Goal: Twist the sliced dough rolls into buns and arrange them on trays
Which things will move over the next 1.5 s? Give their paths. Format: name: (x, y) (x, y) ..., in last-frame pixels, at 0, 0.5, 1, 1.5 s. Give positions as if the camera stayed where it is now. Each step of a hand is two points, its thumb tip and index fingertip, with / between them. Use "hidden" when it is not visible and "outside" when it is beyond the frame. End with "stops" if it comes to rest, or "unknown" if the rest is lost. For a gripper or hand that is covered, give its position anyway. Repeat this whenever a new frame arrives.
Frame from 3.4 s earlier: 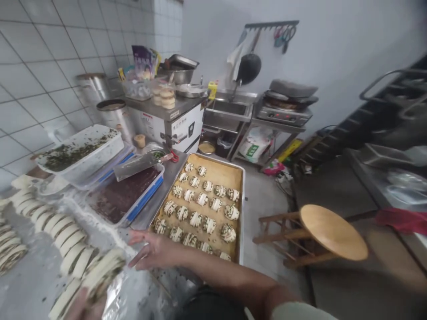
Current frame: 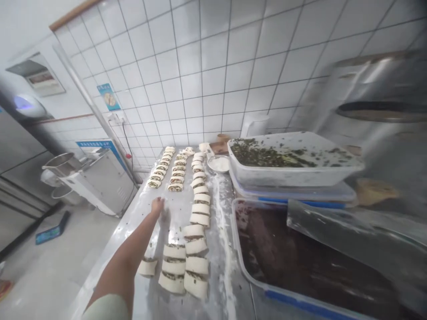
scallion dough roll: (175, 188) (182, 187) (181, 212) hidden
left hand: (166, 196)/(165, 198) (179, 181)/(178, 182) (179, 215)/(178, 212) unknown

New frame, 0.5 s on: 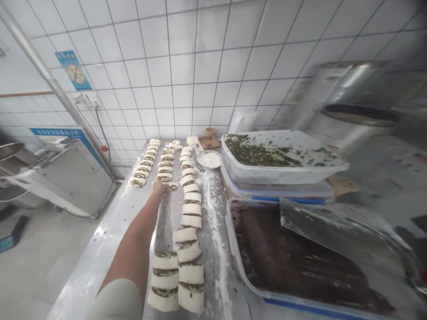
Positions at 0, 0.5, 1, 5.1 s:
scallion dough roll: (170, 186) (174, 220) hidden hidden
left hand: (167, 180)/(166, 180) (173, 226)/(172, 222) unknown

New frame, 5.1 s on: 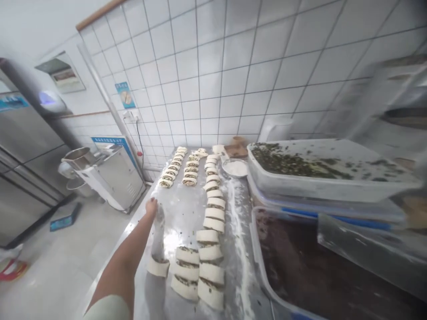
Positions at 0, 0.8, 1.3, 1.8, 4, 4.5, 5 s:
scallion dough roll: (165, 184) (176, 191) outside hidden hidden hidden hidden

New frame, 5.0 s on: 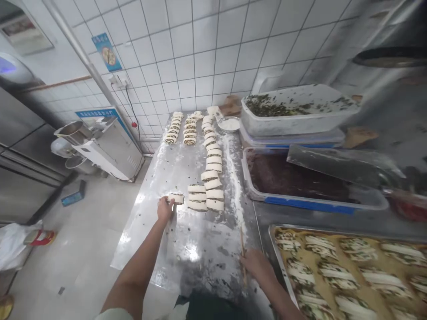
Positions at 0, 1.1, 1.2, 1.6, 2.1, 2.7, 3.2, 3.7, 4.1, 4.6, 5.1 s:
scallion dough roll: (197, 205) (197, 205) (197, 205) (197, 205) (197, 205) (197, 205) (197, 205) (201, 215) (198, 228) stops
wooden chopstick: (243, 253) (175, 199) (175, 201) (175, 202) (175, 200) (207, 208) (216, 241) (210, 242) (206, 243) (192, 230) (193, 225)
left hand: (172, 199)/(168, 197) (158, 194)/(161, 193) (158, 194)/(161, 193) (158, 195)/(158, 197) (157, 193)/(158, 195) (187, 204)/(187, 205) (192, 209)/(187, 208) unknown
right hand: (245, 256)/(245, 261) (183, 195)/(183, 198) (183, 194)/(183, 198) (184, 192)/(185, 195) (184, 191)/(184, 194) (222, 204)/(223, 207) (224, 234)/(222, 233) (207, 217)/(208, 212) (215, 238)/(213, 237) (203, 224)/(204, 226) (205, 218)/(206, 221)

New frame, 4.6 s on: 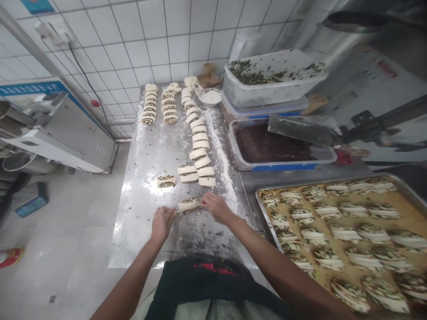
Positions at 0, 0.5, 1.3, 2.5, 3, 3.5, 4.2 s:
scallion dough roll: (207, 181) (207, 181) (207, 181) (207, 181) (207, 181) (208, 180) (271, 216)
wooden chopstick: (189, 210) (188, 203) (208, 187) (212, 181) (217, 206) hidden hidden
left hand: (175, 214)/(176, 209) (176, 206)/(174, 206) (194, 185)/(193, 187) (199, 183)/(199, 181) (191, 180)/(186, 176) unknown
right hand: (202, 204)/(203, 205) (201, 197)/(202, 199) (225, 183)/(222, 186) (232, 179)/(228, 181) (236, 205)/(234, 208) (215, 179)/(218, 180) (334, 236)/(310, 216)

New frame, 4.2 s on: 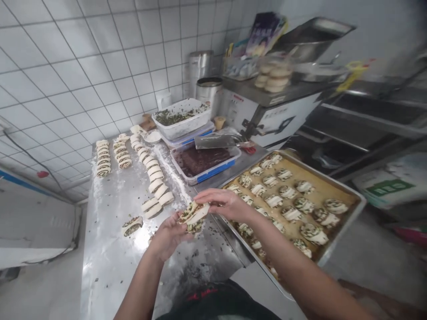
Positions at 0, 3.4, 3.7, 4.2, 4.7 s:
scallion dough roll: (195, 228) (161, 235) (157, 229) (209, 208) (255, 189)
left hand: (188, 225)/(188, 214) (157, 239)/(151, 239) (157, 231)/(156, 224) (205, 221)/(204, 217) unknown

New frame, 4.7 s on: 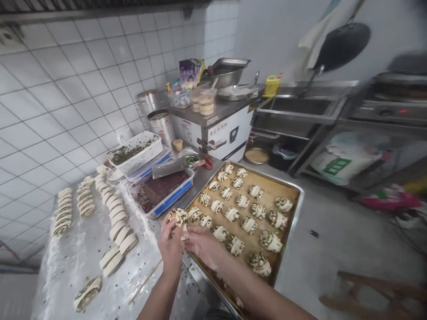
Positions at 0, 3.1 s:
right hand: (184, 233)/(184, 232) (152, 237)/(151, 230)

